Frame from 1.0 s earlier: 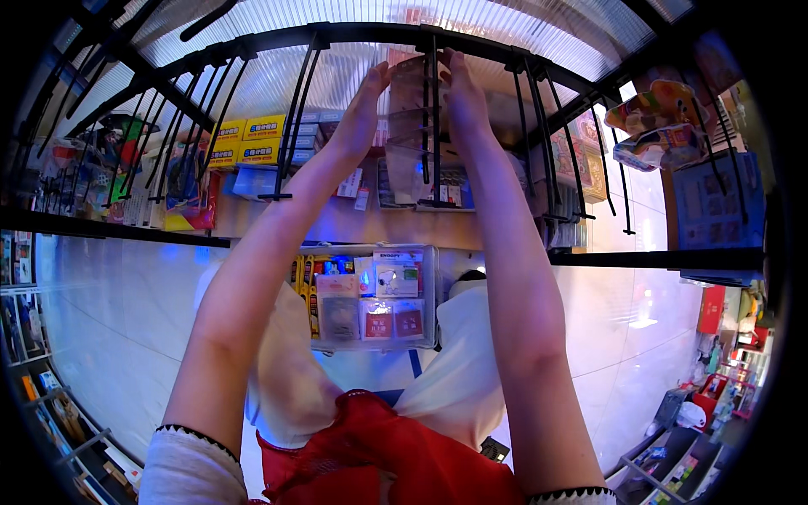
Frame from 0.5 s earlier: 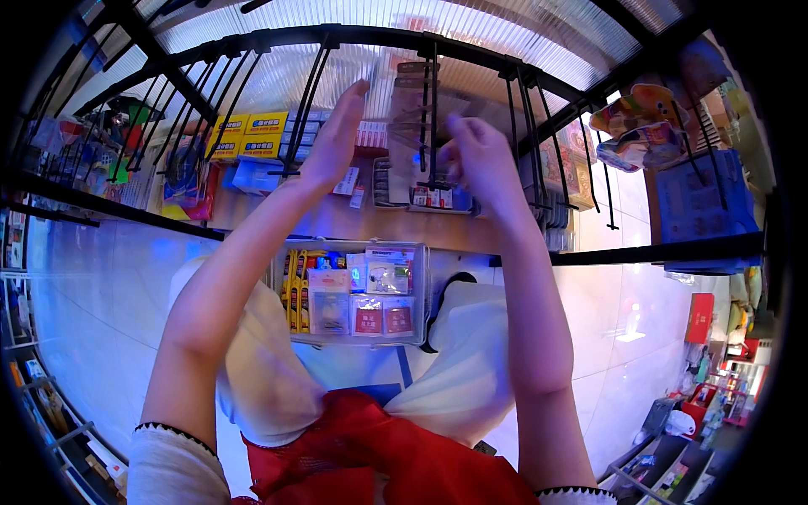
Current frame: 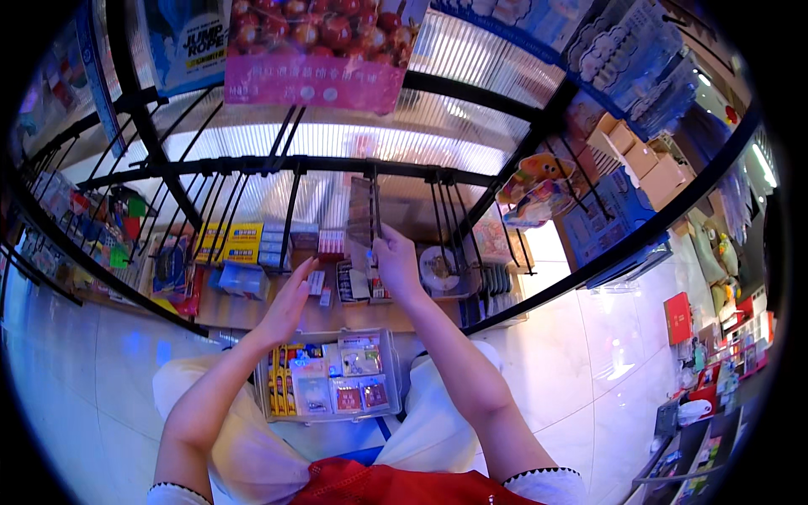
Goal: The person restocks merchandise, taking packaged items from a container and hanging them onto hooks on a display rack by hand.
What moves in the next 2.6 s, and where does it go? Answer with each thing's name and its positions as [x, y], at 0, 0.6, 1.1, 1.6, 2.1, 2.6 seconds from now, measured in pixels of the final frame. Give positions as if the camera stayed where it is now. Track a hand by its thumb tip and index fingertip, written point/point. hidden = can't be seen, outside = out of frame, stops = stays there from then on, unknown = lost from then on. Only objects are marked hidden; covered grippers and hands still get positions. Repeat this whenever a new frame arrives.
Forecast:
left hand: [305, 283]/[311, 260] [287, 293]/[293, 273] [291, 293]/[295, 268] [301, 293]/[304, 266] [312, 294]/[314, 266] [306, 299]/[308, 269]
right hand: [374, 239]/[364, 223] [377, 234]/[365, 221] [380, 240]/[385, 244] [378, 237]/[377, 244] [372, 236]/[372, 242] [370, 236]/[368, 241]

